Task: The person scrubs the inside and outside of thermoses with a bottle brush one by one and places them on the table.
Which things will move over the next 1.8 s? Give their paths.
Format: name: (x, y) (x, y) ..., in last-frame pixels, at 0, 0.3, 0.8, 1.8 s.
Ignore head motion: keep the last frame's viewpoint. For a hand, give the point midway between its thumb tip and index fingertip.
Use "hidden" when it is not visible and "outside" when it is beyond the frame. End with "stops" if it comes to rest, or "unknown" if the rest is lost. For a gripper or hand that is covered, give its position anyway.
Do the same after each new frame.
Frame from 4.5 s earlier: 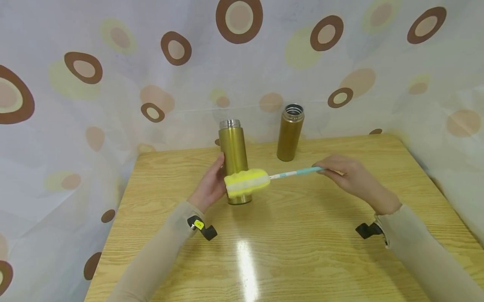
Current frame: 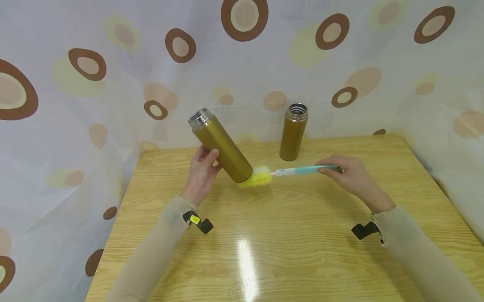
tall gold thermos: (222, 147) (221, 146) (220, 147) (211, 148)

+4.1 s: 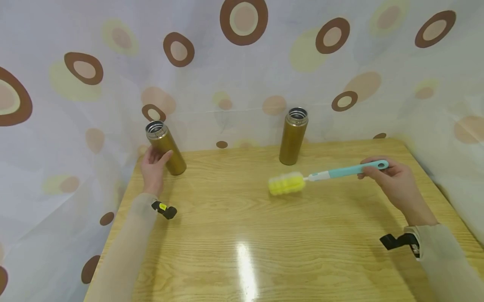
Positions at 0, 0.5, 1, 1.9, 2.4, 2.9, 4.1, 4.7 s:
yellow sponge bottle brush with teal handle: (322, 175) (327, 175) (327, 175) (330, 177) (337, 174) (346, 175) (356, 176) (356, 177)
left hand: (173, 146) (172, 146) (170, 155) (210, 171) (236, 164) (252, 159) (287, 138) (296, 131)
right hand: (362, 166) (371, 161) (372, 158) (372, 156) (380, 153) (389, 150) (397, 151) (398, 150)

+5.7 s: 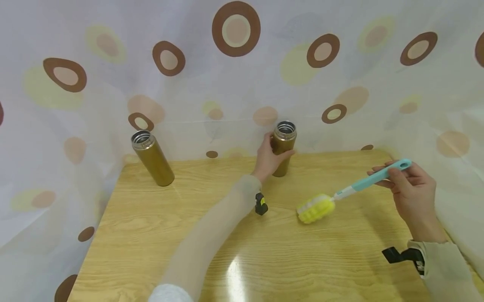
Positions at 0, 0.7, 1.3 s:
short bronze thermos: (283, 149) (277, 162) (270, 179)
left hand: (289, 142) (284, 154) (276, 171)

